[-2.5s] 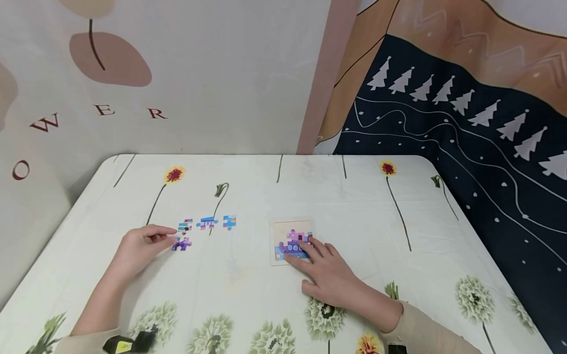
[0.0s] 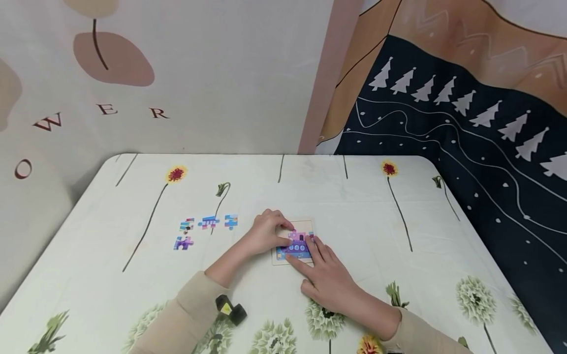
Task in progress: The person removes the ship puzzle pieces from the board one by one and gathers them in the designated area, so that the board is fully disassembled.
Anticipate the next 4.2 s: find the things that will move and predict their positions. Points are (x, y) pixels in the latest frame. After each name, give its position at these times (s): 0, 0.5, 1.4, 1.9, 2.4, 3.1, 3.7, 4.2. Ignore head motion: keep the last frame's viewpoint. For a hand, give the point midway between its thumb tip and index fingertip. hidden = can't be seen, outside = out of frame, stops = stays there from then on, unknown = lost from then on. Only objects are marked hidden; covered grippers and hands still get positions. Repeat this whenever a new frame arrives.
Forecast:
pink jigsaw piece: (297, 238) (297, 237) (296, 234) (284, 236) (263, 239) (225, 241) (209, 242) (209, 243)
left hand: (285, 237) (286, 235) (285, 228) (273, 228) (252, 233) (214, 234) (199, 235) (200, 236)

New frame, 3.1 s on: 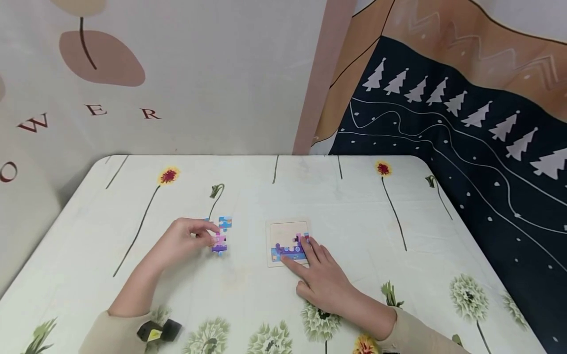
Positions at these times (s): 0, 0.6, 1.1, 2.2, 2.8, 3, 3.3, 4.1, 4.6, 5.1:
pink jigsaw piece: (219, 244) (203, 245) stops
left hand: (207, 237) (193, 237) (193, 239) (193, 240) (194, 237) (200, 234) (222, 230) (279, 231) (291, 236) (293, 238)
right hand: (283, 267) (283, 267) (283, 267) (284, 269) (277, 286) (276, 289) unknown

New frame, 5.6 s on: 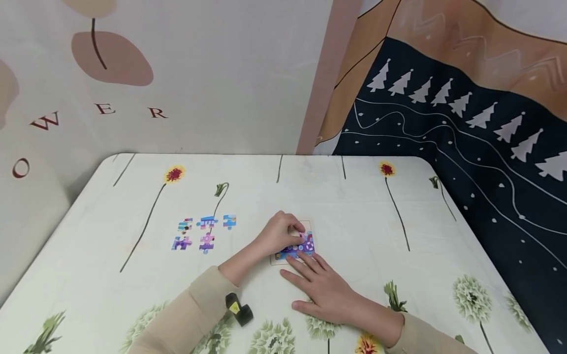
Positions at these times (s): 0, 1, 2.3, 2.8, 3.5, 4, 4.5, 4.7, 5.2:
purple and pink jigsaw piece: (307, 237) (304, 235) (252, 237) (231, 237) stops
left hand: (297, 238) (293, 231) (240, 235) (218, 235) (219, 236) (220, 238) (224, 234) (234, 234) (258, 243)

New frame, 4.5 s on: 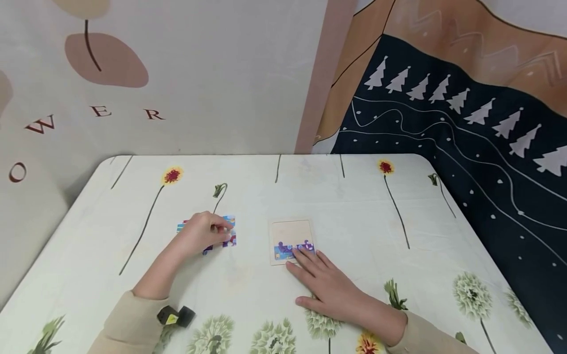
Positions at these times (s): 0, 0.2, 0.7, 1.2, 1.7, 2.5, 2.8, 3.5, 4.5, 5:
blue and purple corner piece with yellow spot: (280, 251) (280, 251) (280, 251) (280, 251) (280, 251) (280, 251) (274, 246) (241, 252) (184, 266) (175, 265)
left hand: (223, 235) (233, 235) (257, 244) (272, 251) (275, 253) (272, 246) (265, 239) (231, 246) (176, 259) (166, 259)
right hand: (283, 281) (287, 273) (291, 269) unknown

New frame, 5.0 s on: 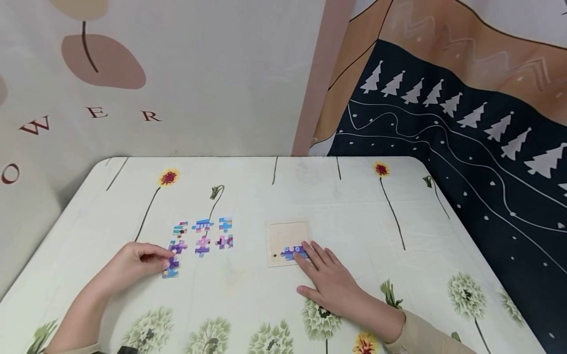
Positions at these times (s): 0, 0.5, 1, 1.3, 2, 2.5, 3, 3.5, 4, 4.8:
left hand: (163, 261) (163, 261) (163, 262) (163, 263) (164, 261) (186, 243) (228, 238) (264, 244) (279, 249) (280, 253)

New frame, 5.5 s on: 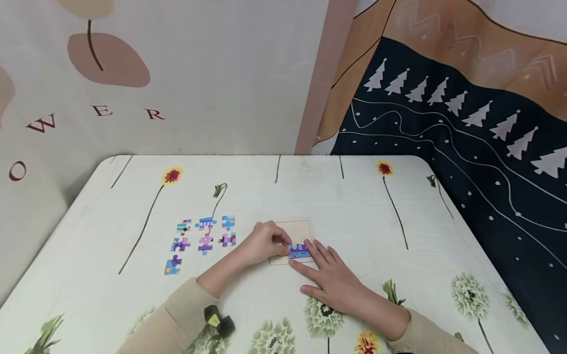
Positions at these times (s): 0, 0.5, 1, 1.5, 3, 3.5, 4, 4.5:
blue jigsaw piece with portholes: (295, 251) (294, 250) (277, 249) (236, 255) (204, 266) (204, 266) (204, 268) hidden
left hand: (283, 249) (282, 247) (264, 246) (221, 253) (194, 263) (193, 262) (214, 255) (246, 246)

